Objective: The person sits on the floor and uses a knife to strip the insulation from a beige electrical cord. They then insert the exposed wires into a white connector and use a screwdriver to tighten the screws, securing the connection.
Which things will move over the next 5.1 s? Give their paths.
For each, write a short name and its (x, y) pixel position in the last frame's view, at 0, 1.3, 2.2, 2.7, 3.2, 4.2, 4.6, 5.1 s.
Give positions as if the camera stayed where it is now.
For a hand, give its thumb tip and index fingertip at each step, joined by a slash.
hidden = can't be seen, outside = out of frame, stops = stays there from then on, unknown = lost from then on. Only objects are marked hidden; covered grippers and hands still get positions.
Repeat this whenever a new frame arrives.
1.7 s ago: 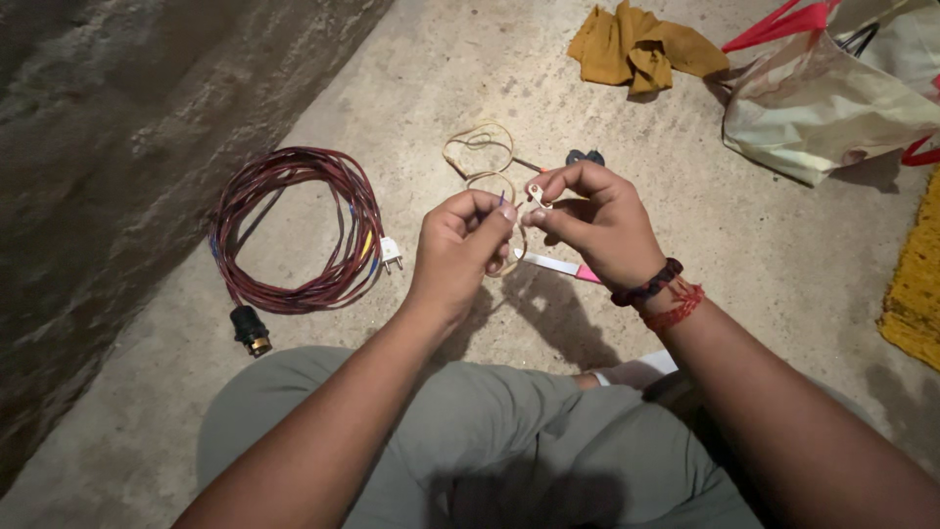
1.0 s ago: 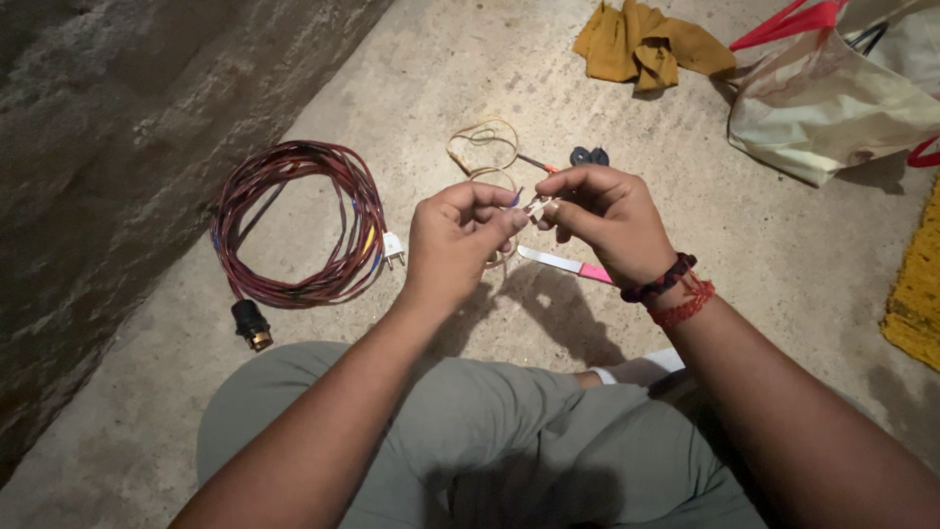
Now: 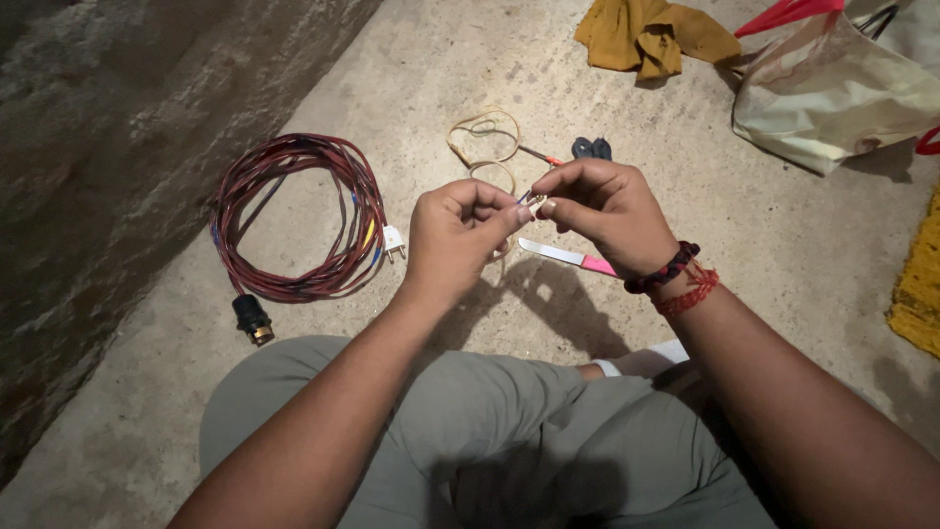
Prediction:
small white connector: (536, 204) (529, 207) (521, 211) (522, 211) (531, 198) (539, 190) (562, 202) hidden
left hand: (523, 214)/(517, 211) (514, 202)/(514, 207) (511, 206)/(514, 213) (515, 211)/(516, 216) (520, 203)/(522, 197) (508, 201)/(520, 191) (493, 200)/(521, 201) (500, 192)/(518, 196)
right hand: (549, 207)/(541, 192) (543, 209)/(542, 193) (533, 213)/(535, 200) (534, 213)/(538, 202) (540, 202)/(539, 185) (551, 192)/(547, 175) (564, 185)/(546, 180) (533, 193)/(532, 198)

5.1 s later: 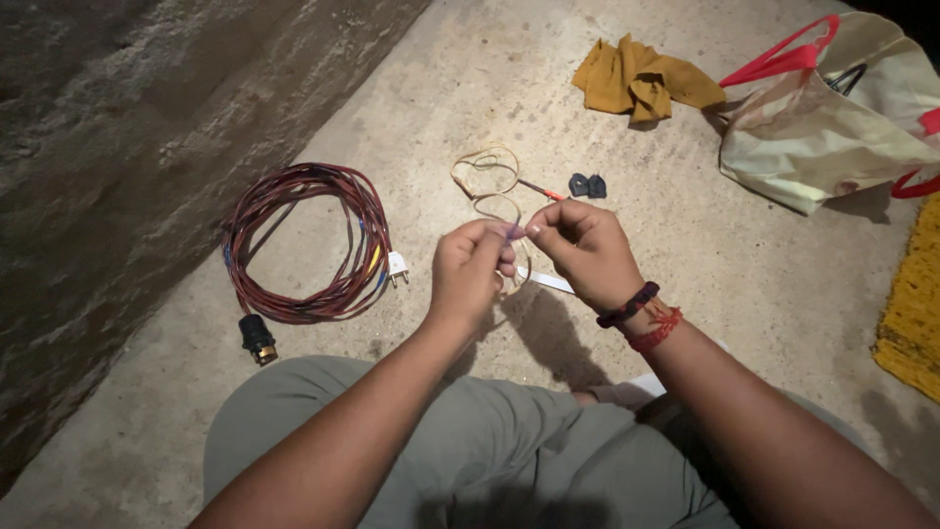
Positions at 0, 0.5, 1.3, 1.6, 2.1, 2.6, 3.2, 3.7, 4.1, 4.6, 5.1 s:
small white connector: hidden hidden (566, 231) (546, 225) (546, 219) (535, 222) (533, 228) (531, 229) stops
left hand: (500, 227)/(517, 232) (512, 238)/(522, 230) (512, 230)/(515, 229) (513, 232)/(517, 231) (513, 230)/(516, 231) (511, 229)/(513, 227) (509, 232)/(510, 233) (510, 233)/(509, 233) (509, 232)/(513, 234) (511, 234)/(514, 234) (517, 240)/(518, 233)
right hand: (532, 229)/(530, 234) (536, 227)/(535, 231) (559, 249)/(538, 207) (546, 239)/(545, 204) (553, 222)/(553, 210) (550, 223)/(544, 209) (546, 230)/(541, 215) (544, 230)/(540, 217) stops

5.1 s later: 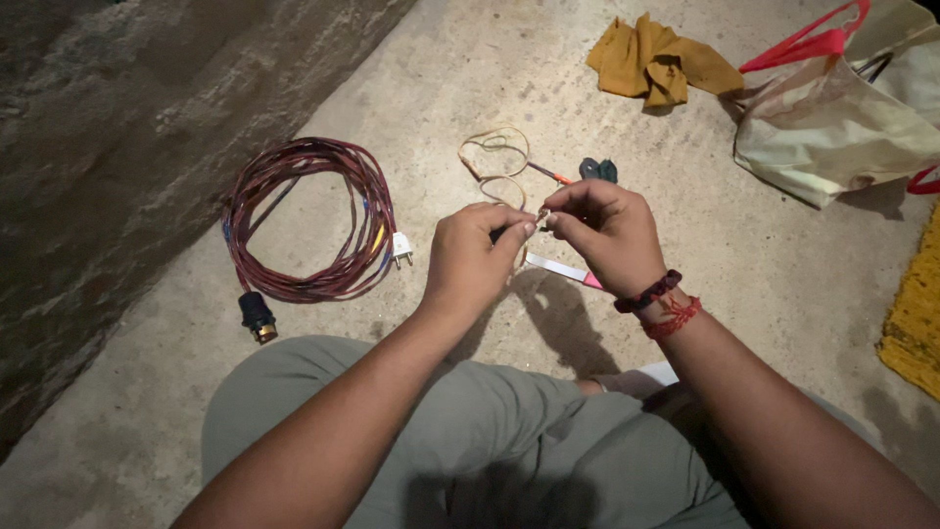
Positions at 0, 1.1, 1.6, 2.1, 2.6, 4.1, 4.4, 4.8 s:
left hand: (530, 223)/(531, 216) (524, 229)/(526, 235) (526, 234)/(526, 232) (528, 225)/(528, 225) (518, 225)/(527, 216) (520, 225)/(522, 224) stops
right hand: (556, 218)/(552, 207) (549, 229)/(548, 219) (544, 230)/(547, 220) (544, 224)/(534, 215) (547, 220)/(541, 210) (549, 230)/(546, 216) (548, 226)/(546, 200) (547, 226)/(544, 199)

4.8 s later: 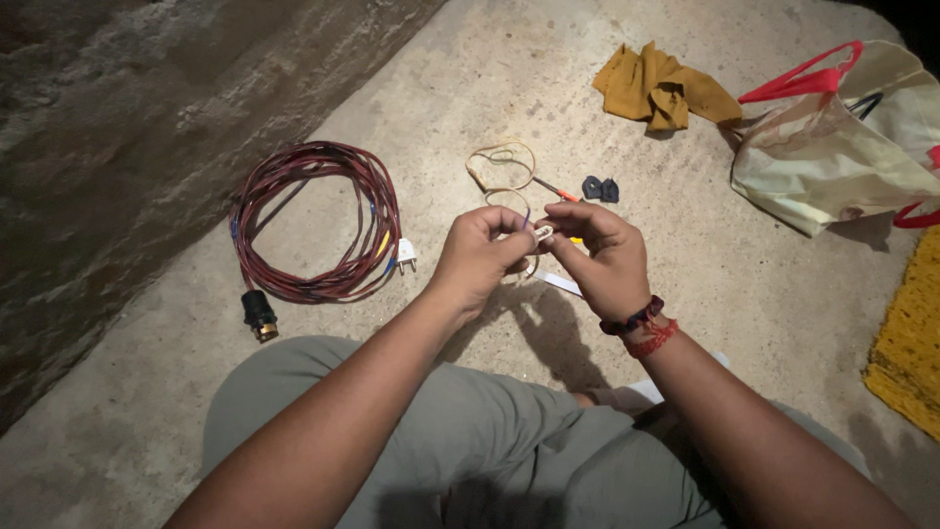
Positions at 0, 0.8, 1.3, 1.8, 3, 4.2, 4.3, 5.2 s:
small white connector: (542, 232) (537, 231) (538, 230) (514, 223) (515, 224) (490, 219) (491, 219) (504, 227)
left hand: (533, 237)/(531, 236) (533, 240)/(524, 237) (531, 239)/(523, 234) (512, 227)/(498, 222) (509, 231)/(502, 220) (483, 214)/(478, 208) (485, 218)/(480, 211) (499, 227)/(493, 218)
right hand: (552, 240)/(551, 213) (552, 236)/(556, 228) (553, 238)/(558, 231) (604, 205)/(606, 206) (556, 242)/(556, 244) (585, 244)/(578, 236) (582, 243)/(577, 237) (542, 224)/(540, 220)

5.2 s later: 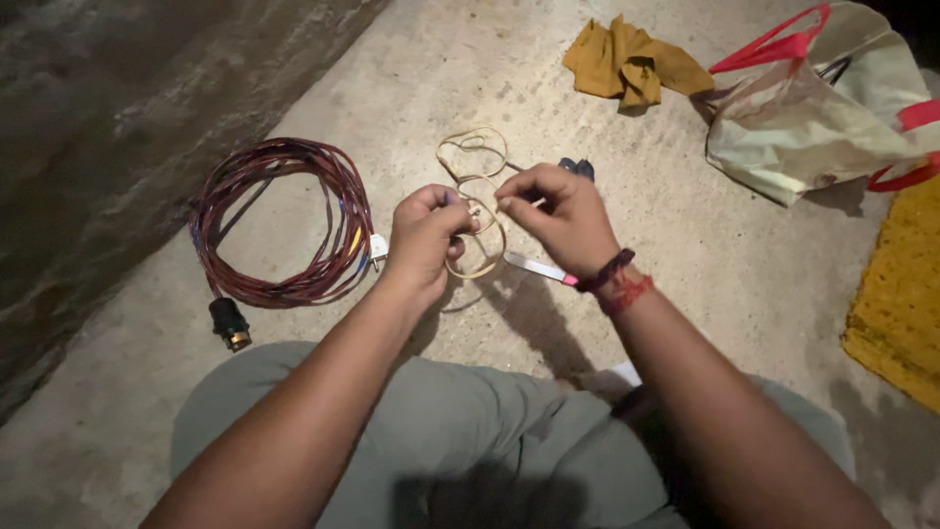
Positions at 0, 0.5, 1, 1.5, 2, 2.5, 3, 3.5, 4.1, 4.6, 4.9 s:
small white connector: (473, 212) (473, 214) (478, 215) (477, 214) (476, 212) (490, 213) (492, 214) (502, 203) (518, 205) stops
left hand: (467, 212)/(461, 203) (469, 217)/(461, 209) (469, 221)/(463, 212) (473, 216)/(463, 208) (470, 215)/(460, 205) (473, 214)/(464, 206) (477, 210)/(478, 209) (479, 202)/(487, 190) (492, 208)/(493, 188) (496, 215)/(496, 196) (499, 219)/(500, 199)
right hand: (512, 206)/(510, 201) (489, 218)/(484, 210) (493, 218)/(491, 210) (485, 219)/(488, 213) (532, 203)/(520, 198) (490, 216)/(482, 209) (496, 218)/(498, 208) (507, 211)/(513, 200) (528, 219)/(534, 197) (521, 227)/(531, 201) (523, 227)/(533, 201)

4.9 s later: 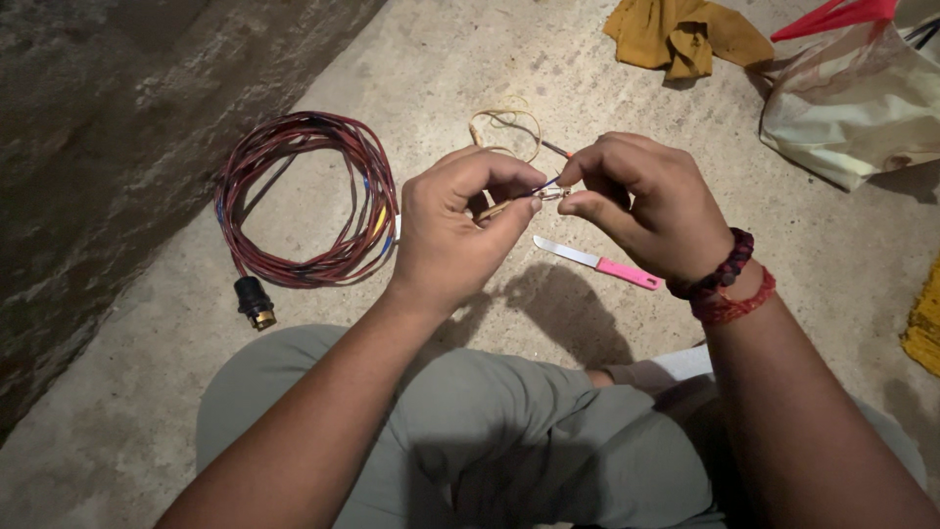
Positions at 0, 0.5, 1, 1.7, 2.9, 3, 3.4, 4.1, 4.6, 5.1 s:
small white connector: (554, 193) (554, 195) (555, 196) (561, 190) (544, 208) (541, 208) (547, 204) stops
left hand: (533, 201)/(536, 179) (535, 203)/(535, 183) (536, 201)/(536, 182) (542, 197)/(546, 188) (523, 199)/(510, 205) stops
right hand: (558, 209)/(570, 182) (558, 213)/(568, 186) (555, 213)/(567, 188) (564, 202)/(572, 187) (553, 219)/(555, 196) (551, 219)/(555, 195) (562, 209)/(563, 187) stops

